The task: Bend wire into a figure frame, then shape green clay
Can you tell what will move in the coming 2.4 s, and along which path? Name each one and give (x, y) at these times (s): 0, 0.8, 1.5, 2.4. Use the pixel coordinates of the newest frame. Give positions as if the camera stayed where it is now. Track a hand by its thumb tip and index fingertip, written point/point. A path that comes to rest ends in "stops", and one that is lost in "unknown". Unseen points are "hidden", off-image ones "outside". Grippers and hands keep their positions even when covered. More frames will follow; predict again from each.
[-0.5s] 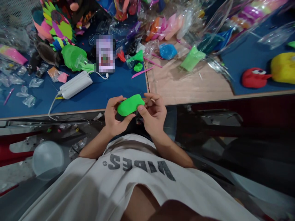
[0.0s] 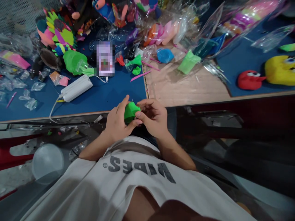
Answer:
bright green clay piece: (131, 111) (133, 115) (124, 113) (121, 110)
left hand: (142, 126)/(129, 96) (147, 132)/(139, 106) (107, 104)/(131, 111) (108, 104)/(125, 112)
right hand: (132, 114)/(136, 106) (135, 118)/(137, 116) (127, 133)/(120, 115) (132, 126)/(136, 113)

